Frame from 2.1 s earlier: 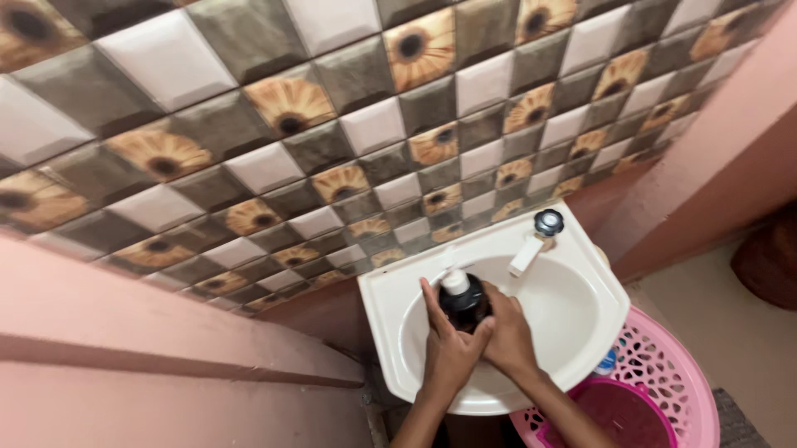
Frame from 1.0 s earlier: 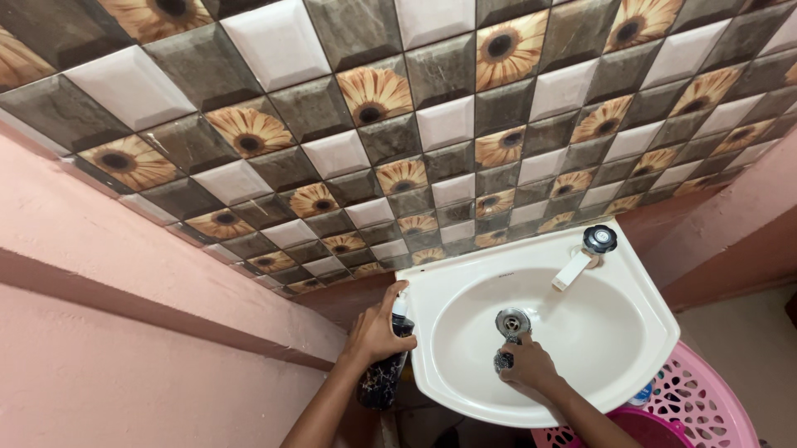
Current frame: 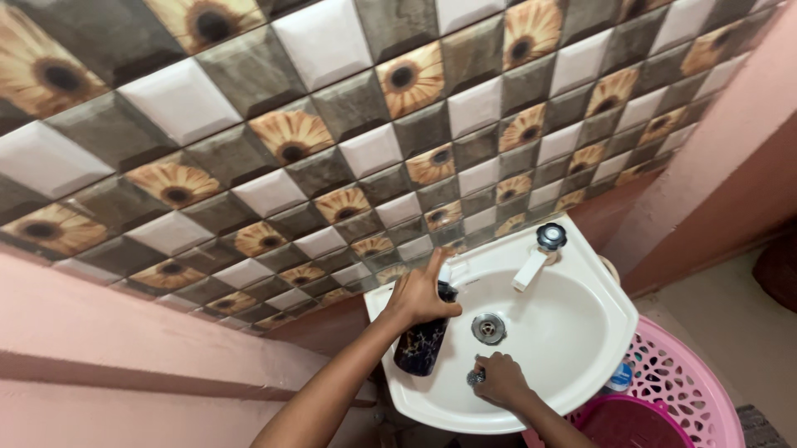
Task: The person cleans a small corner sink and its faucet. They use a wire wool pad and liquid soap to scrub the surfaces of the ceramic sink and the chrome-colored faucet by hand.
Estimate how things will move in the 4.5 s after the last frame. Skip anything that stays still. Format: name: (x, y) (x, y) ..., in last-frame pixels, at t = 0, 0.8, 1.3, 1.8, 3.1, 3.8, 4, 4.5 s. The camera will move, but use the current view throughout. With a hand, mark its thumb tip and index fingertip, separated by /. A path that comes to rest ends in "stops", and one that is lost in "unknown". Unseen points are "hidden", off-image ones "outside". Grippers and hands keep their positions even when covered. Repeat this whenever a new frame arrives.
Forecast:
black patterned spray bottle: (425, 336) (518, 315) (483, 357) (517, 308) outside (458, 392) (456, 406) (408, 404)
steel wire wool pad: (477, 376) (513, 372) (511, 369) (513, 371) (579, 324) (590, 283) (597, 282) (583, 285)
left hand: (454, 312)/(450, 249) (551, 290)/(546, 218) (520, 332)/(514, 265) (552, 281)/(545, 215) (421, 425)/(434, 358) (500, 362)/(498, 293) (497, 398)/(519, 333) (429, 367)/(409, 303)
right hand: (478, 390)/(479, 374) (516, 382)/(509, 361) (514, 380)/(509, 358) (516, 382)/(510, 359) (570, 337)/(572, 315) (579, 299)/(580, 276) (588, 297)/(588, 275) (575, 299)/(573, 277)

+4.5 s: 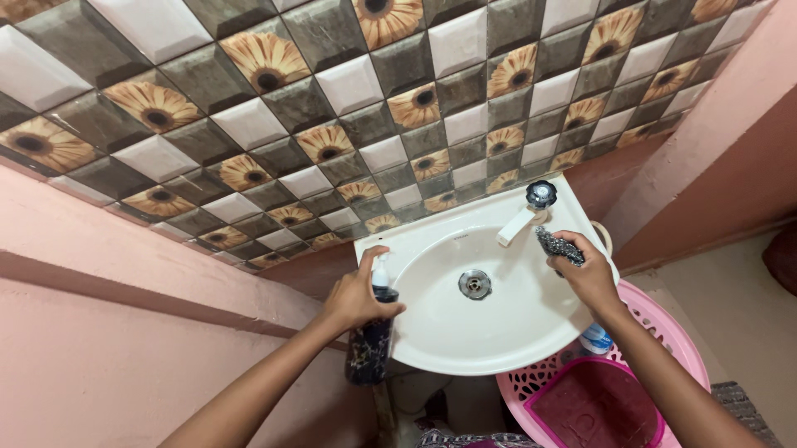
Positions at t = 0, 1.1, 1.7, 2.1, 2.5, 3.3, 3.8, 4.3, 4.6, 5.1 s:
black patterned spray bottle: (371, 340) (579, 353) (578, 368) stops
steel wire wool pad: (560, 248) (609, 234) (577, 251) (450, 259) (390, 248) (488, 220) (516, 212) (465, 233) (486, 216) (384, 329)
left hand: (399, 311)/(387, 252) (589, 375)/(588, 347) (546, 363)/(543, 358) (381, 285)/(379, 276) (335, 280)/(335, 271) (349, 264)/(341, 252) (352, 265)/(340, 252) (354, 263)/(341, 249) (348, 266)/(338, 251) (302, 290)/(307, 272)
right hand: (550, 261)/(552, 240) (620, 239)/(612, 222) (589, 246)/(575, 238) (449, 269)/(453, 249) (393, 254)/(399, 237) (477, 229)/(492, 217) (486, 226)/(514, 212) (464, 239)/(487, 224) (466, 228)/(485, 221) (385, 340)/(384, 313)

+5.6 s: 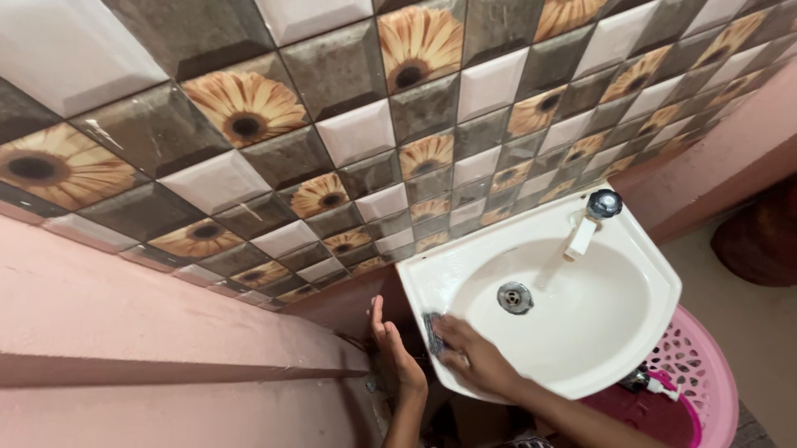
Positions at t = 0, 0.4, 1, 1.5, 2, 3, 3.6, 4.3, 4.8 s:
steel wire wool pad: (435, 332) (611, 367) (619, 324) (526, 286) (475, 337) (534, 346) (467, 326) (574, 267) (622, 325)
left hand: (385, 324)/(378, 299) (408, 323)/(383, 308) (423, 321)/(389, 310) (429, 318)/(395, 306) stops
right hand: (443, 361)/(436, 327) (624, 394)/(586, 367) (622, 346)/(603, 335) (551, 303)/(529, 278) (494, 352)/(476, 334) (555, 350)/(539, 338) (477, 304)/(469, 309) (540, 250)/(535, 250) (589, 336)/(592, 337)

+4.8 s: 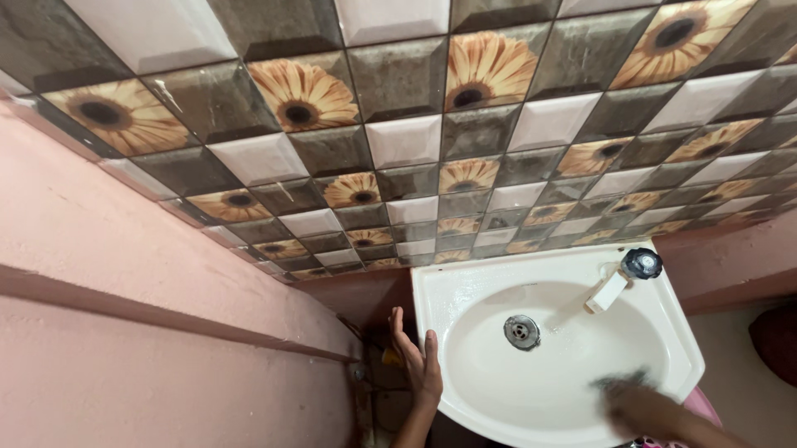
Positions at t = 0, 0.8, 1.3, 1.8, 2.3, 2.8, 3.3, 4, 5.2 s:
steel wire wool pad: (620, 387) (627, 336) (482, 327) (508, 301) (573, 276) (581, 270) (589, 260) (444, 308) (613, 255)
left hand: (430, 329)/(399, 309) (427, 331)/(401, 309) (425, 330)/(399, 311) (428, 330)/(401, 309) (429, 333)/(402, 312) (427, 333)/(401, 313) (427, 333)/(401, 312) (401, 345)/(384, 319) (430, 336)/(408, 311)
right hand: (583, 389)/(586, 390) (609, 383)/(601, 372) (493, 314)/(492, 311) (508, 305)/(515, 301) (544, 282)/(561, 269) (543, 264)/(560, 257) (556, 263)/(575, 259) (439, 336)/(431, 321) (561, 254)/(587, 250)

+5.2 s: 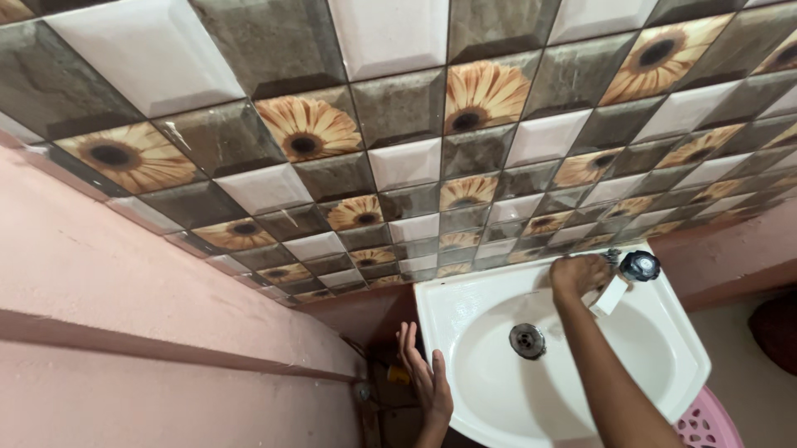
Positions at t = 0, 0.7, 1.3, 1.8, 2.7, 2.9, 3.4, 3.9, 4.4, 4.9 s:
steel wire wool pad: (608, 259) (590, 263) (454, 376) (450, 369) (471, 384) (495, 349) (562, 370) (567, 405) (569, 331) (572, 413)
left hand: (435, 350)/(412, 326) (435, 348)/(410, 327) (384, 372)/(370, 345) (403, 371)/(383, 338) (437, 353)/(402, 332) (436, 351)/(401, 331) (437, 355)/(405, 332) (431, 357)/(402, 335) stops
right hand: (557, 261)/(583, 255) (554, 269)/(584, 260) (453, 393)/(441, 367) (453, 392)/(445, 369) (481, 393)/(470, 373) (489, 369)/(478, 346) (539, 387)/(537, 379) (581, 413)/(571, 416) (562, 344)/(559, 332) (588, 423)/(579, 423)

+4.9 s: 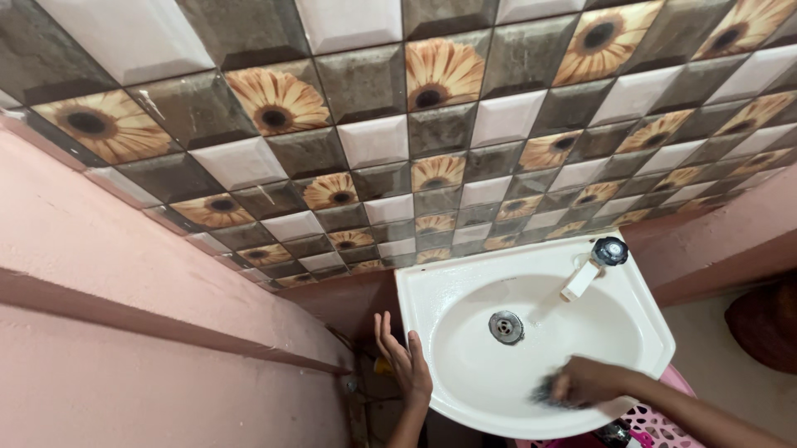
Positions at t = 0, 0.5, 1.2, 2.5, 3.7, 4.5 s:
steel wire wool pad: (549, 391) (459, 348) (460, 346) (585, 374) (565, 394) (548, 295)
right hand: (564, 400)/(556, 400) (461, 356)/(456, 347) (467, 359)/(459, 344) (586, 391)/(579, 391) (568, 397)/(566, 396) (533, 290)/(561, 291)

